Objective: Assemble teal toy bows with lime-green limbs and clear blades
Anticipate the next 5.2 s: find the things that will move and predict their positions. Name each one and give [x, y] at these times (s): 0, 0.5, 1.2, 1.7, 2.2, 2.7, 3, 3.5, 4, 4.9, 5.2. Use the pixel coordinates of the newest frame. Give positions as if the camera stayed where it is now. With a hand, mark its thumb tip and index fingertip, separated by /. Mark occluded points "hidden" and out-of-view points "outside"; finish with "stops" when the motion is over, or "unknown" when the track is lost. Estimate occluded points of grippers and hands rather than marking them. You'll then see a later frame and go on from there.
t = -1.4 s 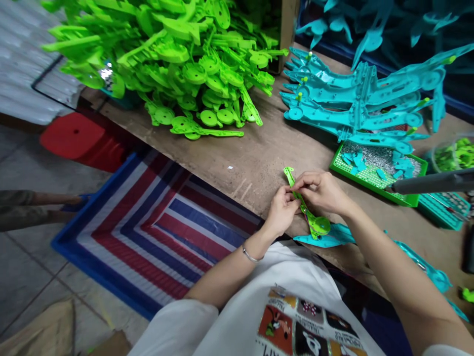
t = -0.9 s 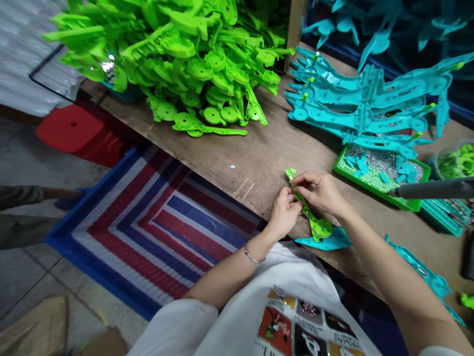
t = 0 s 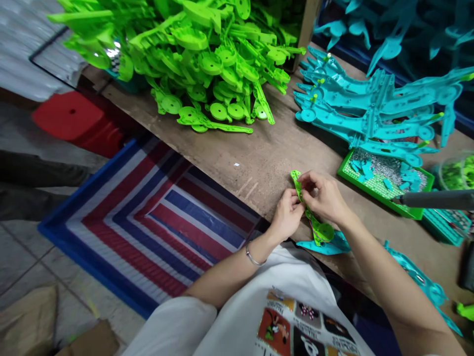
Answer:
lime-green limb half with ribbed inside: [307, 209] [307, 209] [307, 208] [299, 194] [309, 210] [309, 207] stops
teal toy bow body: [389, 251] [389, 251] [389, 251] [389, 251] [389, 251] [389, 251] [389, 251] [389, 251] [389, 251] [389, 251] [396, 260]
left hand: [308, 203]/[303, 195] [307, 203]/[303, 196] [308, 204]/[303, 195] [306, 204]/[301, 195] [310, 202]/[302, 196] [299, 204]/[301, 192] [304, 220]/[321, 210] [300, 222]/[315, 222] [299, 222]/[316, 224] [320, 258]/[333, 238] [321, 252]/[335, 235]
right hand: [306, 192]/[300, 186] [309, 193]/[300, 193] [307, 191]/[303, 182] [305, 199]/[299, 198] [340, 204]/[332, 199] [318, 240]/[317, 231] [320, 233]/[315, 228] [326, 226]/[322, 227] [325, 225]/[324, 229] [334, 231]/[331, 232] [345, 232]/[342, 234]

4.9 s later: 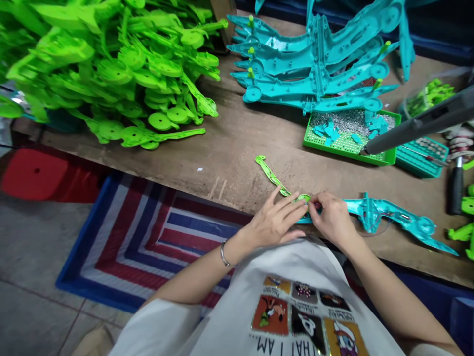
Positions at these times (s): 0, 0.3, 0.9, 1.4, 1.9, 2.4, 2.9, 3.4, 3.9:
lime-green limb half with ribbed inside: [281, 188] [283, 186] [286, 187] [286, 187] [287, 188] [287, 188] [289, 188] [290, 186] [290, 181]
teal toy bow body: [369, 212] [372, 211] [374, 209] [374, 209] [376, 208] [384, 210] [383, 208] [382, 206] [377, 200]
left hand: [301, 232]/[309, 209] [303, 226]/[312, 207] [311, 224]/[318, 203] [314, 222]/[320, 202] [313, 222]/[321, 203] [313, 222]/[322, 203] [312, 222]/[321, 203] [312, 219]/[322, 200] [310, 213]/[318, 194]
right hand: [312, 202]/[310, 205] [322, 200]/[321, 203] [331, 203]/[320, 204] [331, 203]/[322, 204] [331, 202]/[329, 205] [348, 203]/[337, 204] [351, 203]/[342, 203] [353, 203]/[343, 201] [379, 189]/[367, 186]

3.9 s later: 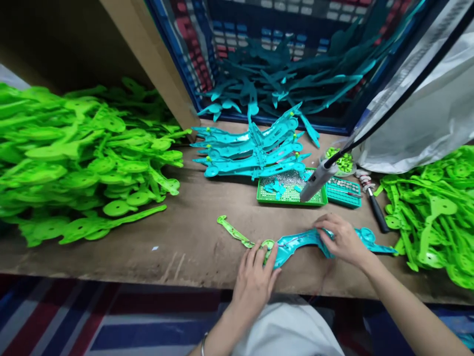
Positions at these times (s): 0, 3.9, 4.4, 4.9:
clear plastic blade: hidden [354, 277] [215, 255] [241, 248]
teal toy bow body: [326, 238] [314, 241] stops
left hand: [276, 268]/[278, 245] [288, 290]/[294, 266] [231, 267]/[225, 258] [252, 254]/[223, 233]
right hand: [322, 229]/[314, 228] [361, 256]/[357, 255] [282, 227]/[279, 216] [270, 241]/[267, 239]

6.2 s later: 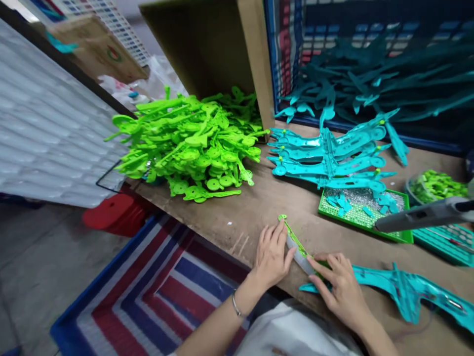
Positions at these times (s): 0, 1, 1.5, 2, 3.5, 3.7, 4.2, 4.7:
clear plastic blade: [298, 256] [297, 253] [297, 253] [297, 253] [297, 253] [297, 253] [293, 249] [293, 248]
smooth lime-green limb cover: hidden hidden hidden hidden [318, 239] [317, 245] [316, 249] [308, 234]
left hand: [293, 248]/[291, 228] [267, 128]/[263, 123] unknown
right hand: [315, 276]/[307, 258] [333, 271]/[328, 259] unknown

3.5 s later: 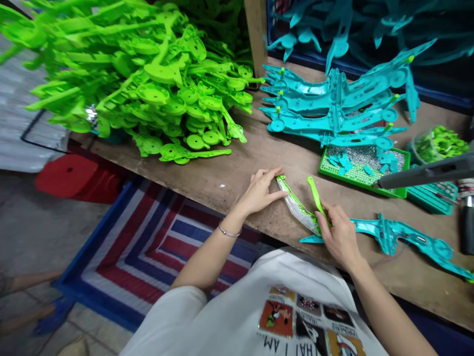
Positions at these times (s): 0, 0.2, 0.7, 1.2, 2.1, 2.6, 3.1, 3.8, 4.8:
smooth lime-green limb cover: [316, 198] [315, 203] [314, 207] [308, 194] [287, 193] [289, 197] [302, 210] [305, 207] [308, 205]
left hand: [286, 193]/[285, 167] [286, 194]/[286, 169] [284, 186]/[283, 166] [282, 179]/[283, 174] [276, 172]/[282, 174] [282, 178]/[284, 174] [283, 178]/[284, 175] [315, 214]/[308, 204] [329, 222]/[320, 213]
right hand: [320, 214]/[320, 202] [307, 223]/[314, 209] [306, 226]/[310, 216] [316, 212]/[313, 191] [296, 207]/[290, 192] [296, 209]/[291, 196] [293, 205]/[290, 204] [295, 205]/[292, 203] [329, 226]/[322, 219]

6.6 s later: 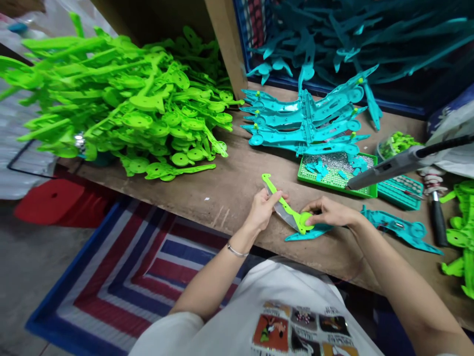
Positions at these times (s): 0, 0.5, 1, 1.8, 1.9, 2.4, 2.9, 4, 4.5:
grey electric screwdriver: [386, 169] [386, 169] [403, 160] [374, 161] [387, 163] hidden hidden [376, 164] [332, 188]
left hand: [284, 191]/[279, 190] [291, 200]/[281, 191] [291, 198]/[281, 189] [291, 197]/[281, 189] [291, 197]/[281, 189] [291, 199]/[280, 191] [291, 198]/[281, 190] [288, 193]/[281, 190] [287, 194]/[282, 192]
right hand: [306, 225]/[299, 220] [317, 205]/[322, 203] [356, 166]/[368, 153] [341, 157]/[347, 154] [346, 158]/[354, 154] unknown

